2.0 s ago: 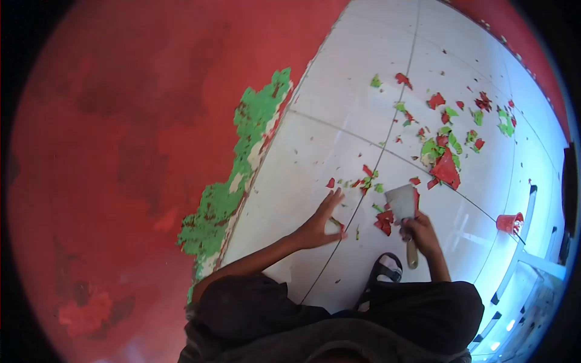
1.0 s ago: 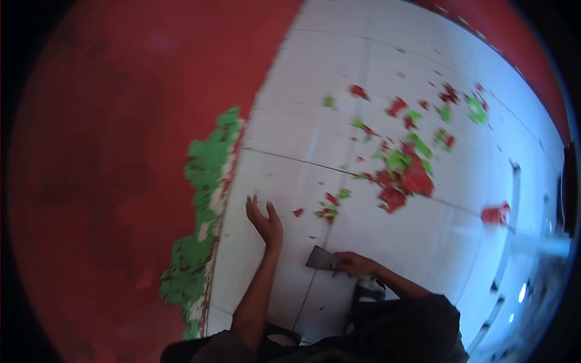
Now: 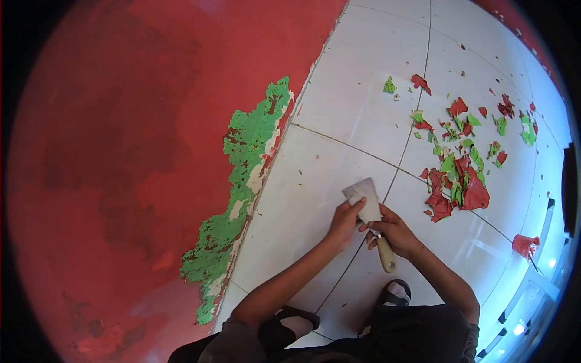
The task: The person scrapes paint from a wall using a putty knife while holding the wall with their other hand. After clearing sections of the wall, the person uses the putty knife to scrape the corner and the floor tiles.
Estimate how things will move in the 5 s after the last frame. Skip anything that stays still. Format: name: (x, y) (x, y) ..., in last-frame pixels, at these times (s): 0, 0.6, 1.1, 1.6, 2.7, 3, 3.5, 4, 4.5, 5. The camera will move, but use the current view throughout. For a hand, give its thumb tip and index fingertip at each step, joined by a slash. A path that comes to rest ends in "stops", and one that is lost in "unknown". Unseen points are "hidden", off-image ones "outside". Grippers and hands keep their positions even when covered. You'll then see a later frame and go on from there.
metal putty knife with pale handle: (371, 216) (275, 192) (255, 201) (252, 190) (276, 143) (273, 150) (270, 146) (272, 147) (278, 136) (280, 132)
left hand: (362, 197)/(369, 195) (245, 198)/(266, 198) (249, 289)/(251, 274) (242, 259)/(240, 235) (245, 223)/(246, 198) (246, 178)/(249, 156) (247, 193)/(249, 170) (250, 195)/(250, 171) (252, 198)/(252, 172) (254, 198)/(255, 176)
right hand: (370, 223)/(365, 206) (301, 208)/(303, 193) (255, 220)/(259, 207) (253, 213)/(259, 199) (267, 183)/(269, 173) (275, 171)/(276, 159) (272, 163)/(273, 152) (274, 157)/(280, 142) (278, 153)/(277, 145) (281, 147)/(281, 141)

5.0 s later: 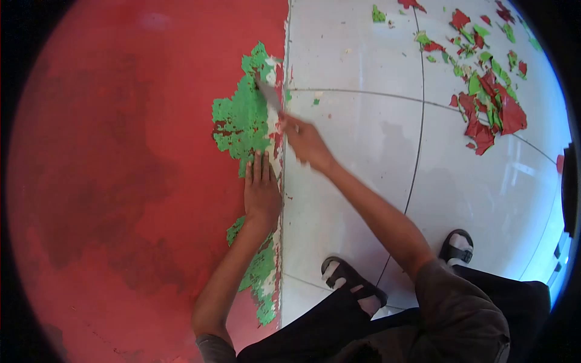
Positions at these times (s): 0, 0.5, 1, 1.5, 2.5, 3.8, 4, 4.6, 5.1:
metal putty knife with pale handle: (275, 104) (272, 97) (269, 90) (267, 85) (268, 92) (273, 168) (278, 152) (274, 191) (274, 174)
left hand: (275, 185)/(267, 161) (283, 198)/(273, 171) (281, 199)/(273, 174) (282, 201)/(273, 177) (287, 209)/(280, 189) (281, 249)/(276, 230) (283, 253)/(276, 234) (289, 263)/(279, 242) (298, 275)/(289, 253)
right hand: (282, 120)/(281, 113) (280, 116)/(277, 107) (275, 105)/(275, 100) (278, 100)/(273, 97) (279, 122)/(279, 105) (280, 191)/(281, 178) (282, 178)/(280, 171) (282, 216)/(282, 201) (282, 197)/(281, 185)

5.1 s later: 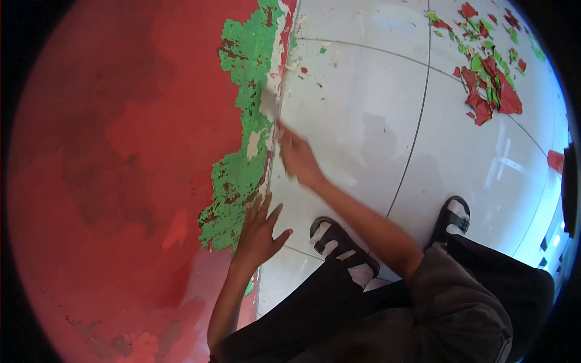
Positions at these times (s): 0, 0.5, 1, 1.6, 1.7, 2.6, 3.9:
metal putty knife with pale handle: (273, 111) (266, 156) (267, 143) (266, 162) (276, 132) (275, 137) (259, 104)
left hand: (289, 231)/(280, 205) (268, 216)/(264, 198) (264, 216)/(262, 203) (272, 218)/(271, 205) (275, 218)/(274, 206) (276, 219)/(275, 207) (290, 214)/(290, 201)
right hand: (281, 134)/(278, 126) (272, 186)/(273, 164) (272, 180)/(272, 162) (273, 177)/(275, 165) (276, 166)/(276, 158) (283, 154)/(284, 133) (278, 117)/(272, 101)

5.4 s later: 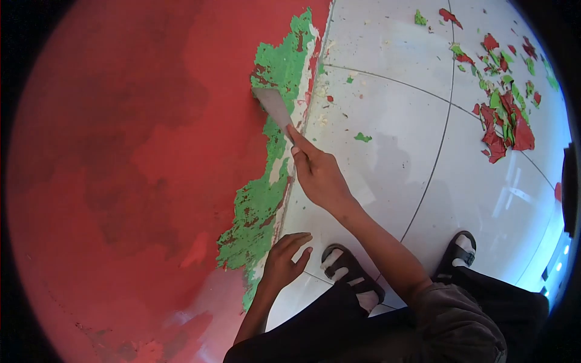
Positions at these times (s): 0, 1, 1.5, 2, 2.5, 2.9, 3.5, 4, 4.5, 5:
metal putty knife with pale handle: (281, 114) (279, 100) (285, 85) (295, 75) (297, 79) (306, 55) (290, 139) (289, 145) (287, 151) (294, 150)
left hand: (310, 248)/(311, 236) (309, 250)/(310, 238) (311, 252)/(312, 240) (311, 253)/(312, 243) (312, 252)/(313, 240) (313, 256)/(314, 243) (292, 237)/(291, 226) (286, 246)/(285, 239) (279, 247)/(279, 241) (276, 249)/(276, 245)
right hand: (295, 146)/(291, 122) (296, 107)/(294, 93) (299, 114)/(295, 95) (305, 97)/(304, 84) (308, 95)/(306, 79) (316, 82)/(310, 74) (301, 169)/(300, 144) (298, 179)/(297, 156) (291, 184)/(292, 164) (293, 180)/(295, 165)

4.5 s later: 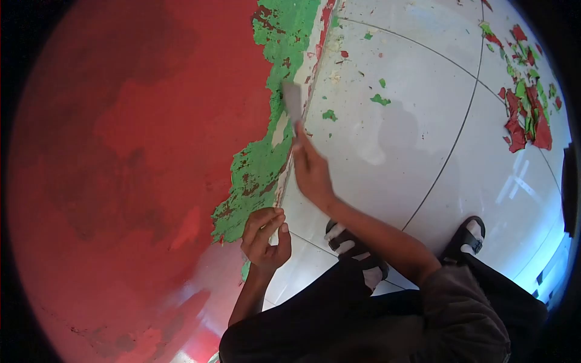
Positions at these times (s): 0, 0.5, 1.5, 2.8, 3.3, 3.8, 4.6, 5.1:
metal putty knife with pale handle: (294, 109) (302, 108) (301, 119) (317, 82) (321, 66) (323, 54) (323, 46) (325, 36)
left hand: (283, 221)/(283, 216) (280, 225)/(280, 220) (284, 222)/(282, 216) (290, 224)/(291, 217) (298, 207)/(297, 188) (300, 204)/(288, 177) stops
right hand: (297, 147)/(300, 124) (300, 142)/(303, 125) (300, 162)/(300, 142) (321, 125)/(322, 104) (328, 97)/(325, 83) (333, 72)/(331, 59) (340, 56)/(337, 41) (342, 52)/(338, 41)

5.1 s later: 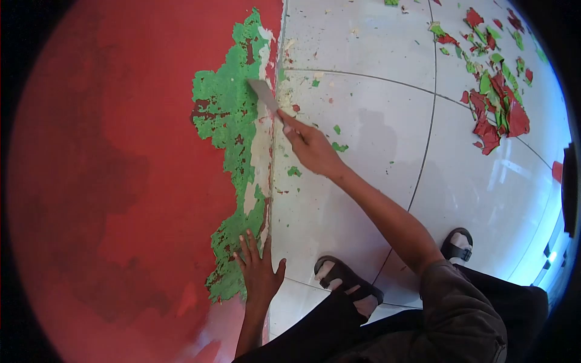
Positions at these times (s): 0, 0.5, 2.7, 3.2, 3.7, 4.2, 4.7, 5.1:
metal putty knife with pale handle: (270, 102) (272, 101) (275, 73) (282, 65) (286, 52) (284, 58) (278, 82) (278, 85)
right hand: (287, 116)/(284, 101) (287, 112)/(284, 93) (287, 102)/(284, 87) (293, 93)/(288, 82) (297, 86)/(294, 73) (296, 84)/(293, 71) (294, 107)/(288, 92) (294, 93)/(292, 76)

